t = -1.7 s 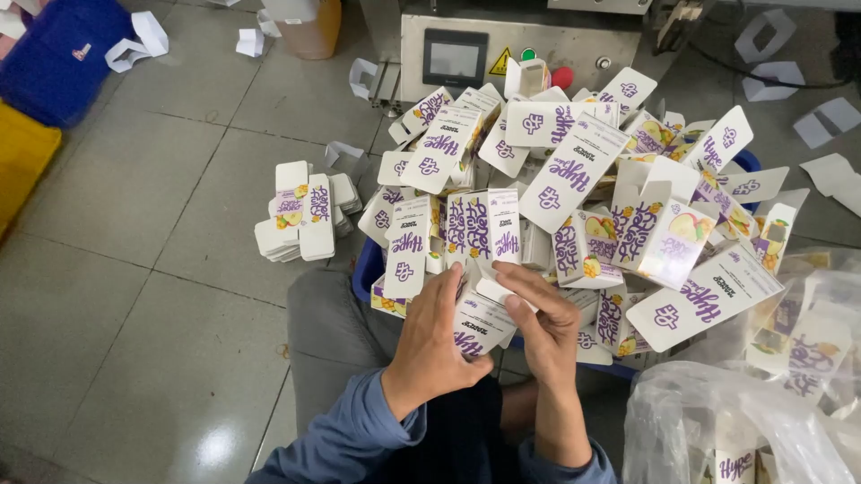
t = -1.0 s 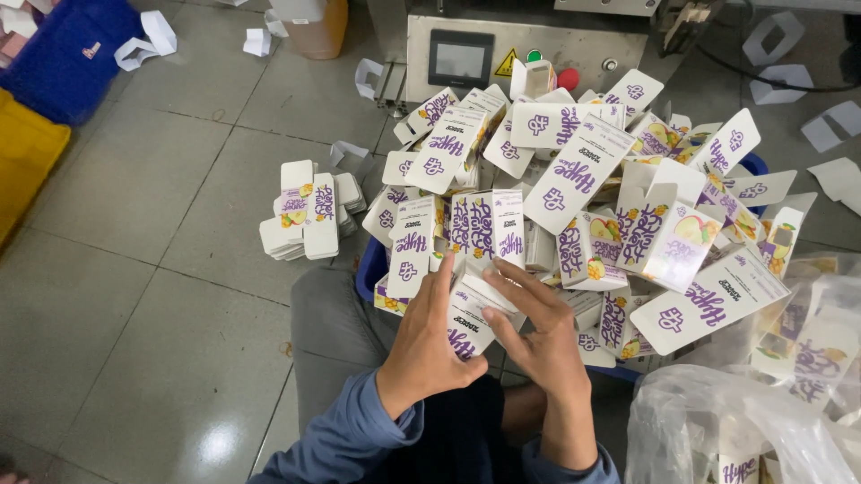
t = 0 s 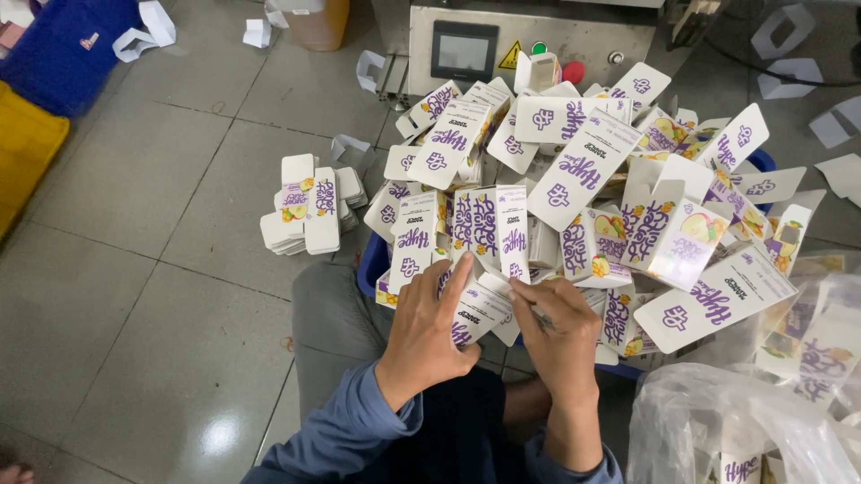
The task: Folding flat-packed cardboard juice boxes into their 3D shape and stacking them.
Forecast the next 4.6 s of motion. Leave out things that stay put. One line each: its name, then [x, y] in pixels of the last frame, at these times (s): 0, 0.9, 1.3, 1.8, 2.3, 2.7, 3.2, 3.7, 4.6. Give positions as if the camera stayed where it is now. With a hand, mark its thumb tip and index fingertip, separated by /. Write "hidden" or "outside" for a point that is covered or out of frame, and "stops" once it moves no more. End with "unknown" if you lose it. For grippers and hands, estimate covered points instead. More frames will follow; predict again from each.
white and purple juice carton: [478, 309] [485, 322] [490, 324] [488, 212] [499, 151] stops
white and purple juice carton: [305, 203] [305, 203] [305, 203] [305, 203] [305, 203] [305, 203] [254, 185] [238, 169] [655, 176]
left hand: [466, 340]/[470, 249] [487, 361]/[473, 263] [501, 368]/[469, 265] [494, 260]/[461, 146] [460, 99]/[422, 21] [298, 190]/[261, 188] [334, 208]/[267, 183] [315, 195]/[254, 177] [600, 203]/[584, 75]
right hand: [515, 293]/[514, 280] [496, 316]/[501, 287] [485, 341]/[484, 300] [591, 340]/[628, 269] [641, 305]/[659, 298] [659, 309]/[632, 309] [569, 286]/[568, 296] [571, 288]/[571, 297] [659, 330]/[659, 341]

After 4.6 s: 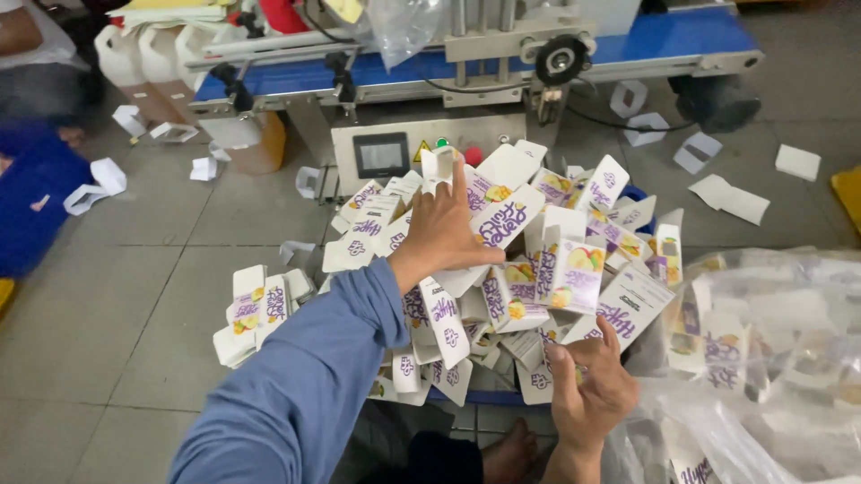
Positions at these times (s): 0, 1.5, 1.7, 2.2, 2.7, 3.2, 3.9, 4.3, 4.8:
white and purple juice carton: [487, 226] [459, 295] [444, 322] [420, 343] [422, 363] [409, 350] [398, 313] [416, 302] [402, 267]
left hand: [498, 252]/[455, 159] [435, 335]/[438, 317] [431, 360]/[442, 349] [449, 360]/[420, 280] [448, 368]/[445, 342] [439, 355]/[439, 331] [463, 374]/[409, 281] [457, 386]/[427, 290] [459, 378]/[409, 276]
right hand: [553, 346]/[556, 355] [492, 332]/[515, 294] [486, 331]/[497, 293] [480, 335]/[490, 287] [481, 348]/[488, 353] [475, 347]/[485, 349] [465, 342]/[477, 335] [480, 333]/[480, 311] [479, 331]/[463, 302]

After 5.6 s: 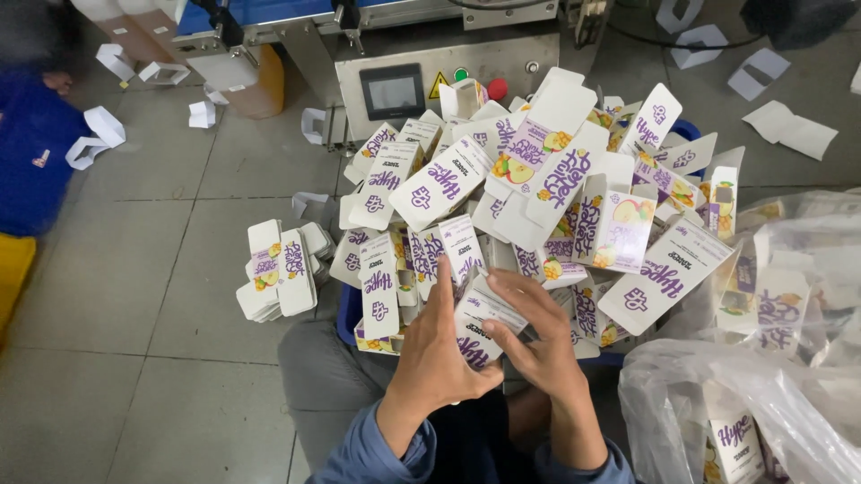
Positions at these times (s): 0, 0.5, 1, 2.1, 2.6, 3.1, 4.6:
white and purple juice carton: [484, 323] [389, 244] [303, 245] [320, 140] stops
white and purple juice carton: [542, 159] [542, 159] [542, 159] [542, 159] [538, 168] [539, 153] [415, 249]
left hand: [491, 360]/[443, 259] [473, 331]/[432, 223] [434, 322]/[446, 282] [346, 326]/[335, 290] [375, 330]/[365, 293] [506, 339]/[508, 276] [422, 296]/[427, 252]
right hand: [484, 328]/[488, 283] [486, 299]/[486, 271] [471, 301]/[479, 278] [515, 175]/[565, 116] [535, 191]/[600, 156] [552, 178]/[591, 132] [462, 253]/[470, 217]

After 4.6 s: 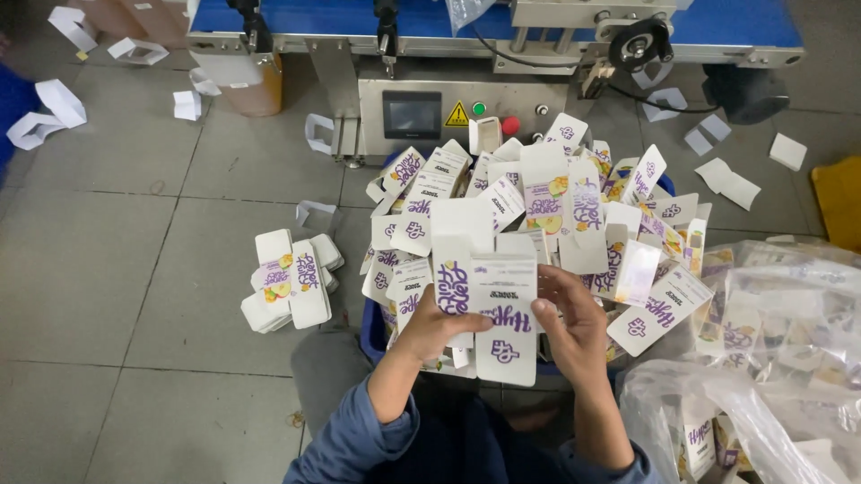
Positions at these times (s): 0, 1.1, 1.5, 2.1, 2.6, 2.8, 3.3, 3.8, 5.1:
white and purple juice carton: [484, 292] [504, 349] [507, 324] [507, 327] [503, 320] [502, 324] [499, 330] [497, 333] [353, 368]
left hand: [486, 332]/[486, 292] [502, 337]/[491, 319] [526, 359]/[479, 275] [499, 363]/[491, 285] [503, 357]/[484, 275] [506, 360]/[484, 272] [500, 365]/[480, 283] [503, 367]/[479, 281] [364, 354]/[332, 322]
right hand: [534, 300]/[539, 269] [504, 336]/[532, 306] [507, 315]/[522, 309] [516, 307]/[515, 290] [521, 304]/[504, 281] [504, 312]/[502, 282] [494, 325]/[497, 289] [494, 325]/[489, 300] [513, 330]/[518, 308]

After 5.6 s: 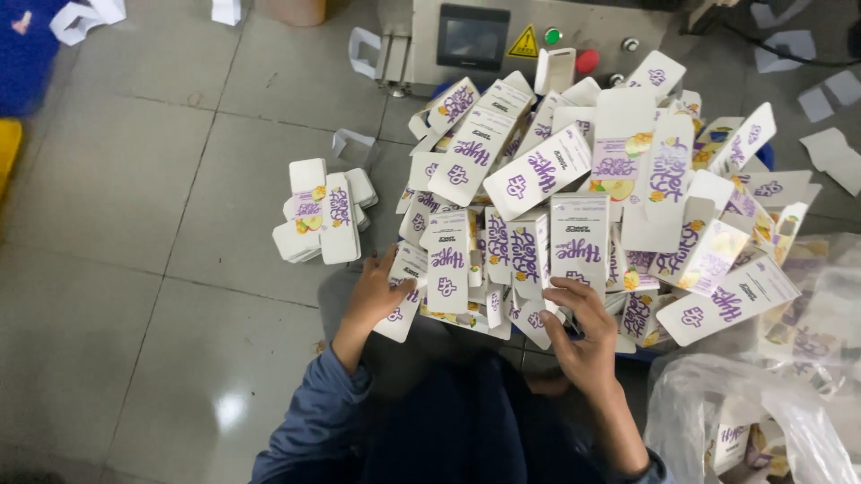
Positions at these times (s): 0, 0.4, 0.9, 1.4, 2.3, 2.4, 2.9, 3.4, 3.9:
white and purple juice carton: [640, 167] [640, 167] [645, 165] [795, 186] [579, 221] [532, 248] [476, 233] [510, 259] [522, 287]
left hand: [413, 282]/[393, 248] [400, 268]/[379, 253] [384, 283]/[372, 263] [403, 283]/[393, 268] [557, 328]/[489, 210] [574, 337]/[498, 194] [474, 252]/[471, 214] [501, 282]/[493, 213] [524, 316]/[477, 223]
right hand: [543, 309]/[544, 290] [670, 231]/[680, 215] [659, 197]/[707, 164] [814, 239]/[833, 214] [608, 280]/[611, 260] [552, 326]/[553, 289] [631, 288]/[637, 274] [597, 276]/[604, 240] [537, 279]/[558, 219]

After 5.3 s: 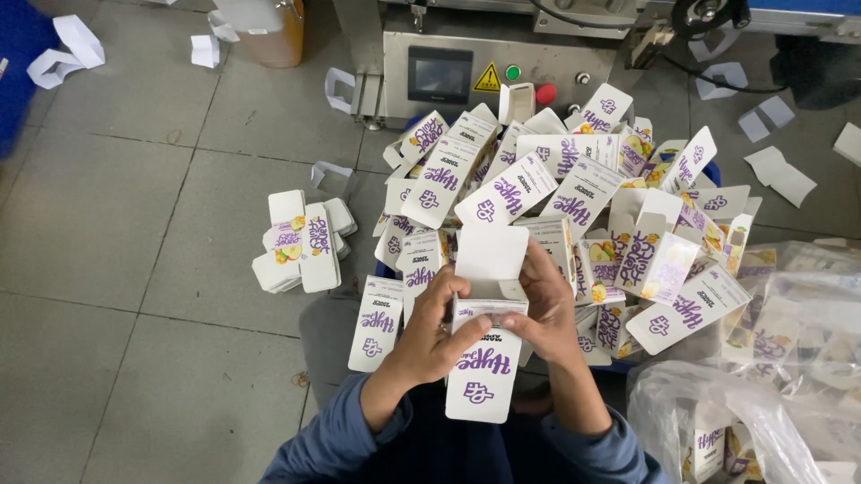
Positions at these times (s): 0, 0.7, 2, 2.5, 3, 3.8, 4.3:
white and purple juice carton: [486, 329] [485, 299] [484, 294] [482, 300] [487, 352] [483, 354] [498, 357]
left hand: [490, 325]/[476, 305] [498, 330]/[460, 250] [501, 330]/[462, 234] [503, 330]/[457, 237] [476, 313]/[475, 277] [467, 317]/[468, 287] [481, 315]/[478, 284]
right hand: [494, 323]/[519, 234] [507, 322]/[506, 285] [481, 292]/[509, 258] [482, 292]/[498, 265] [504, 289]/[504, 283] [494, 299]/[508, 298] [513, 312]/[527, 288]

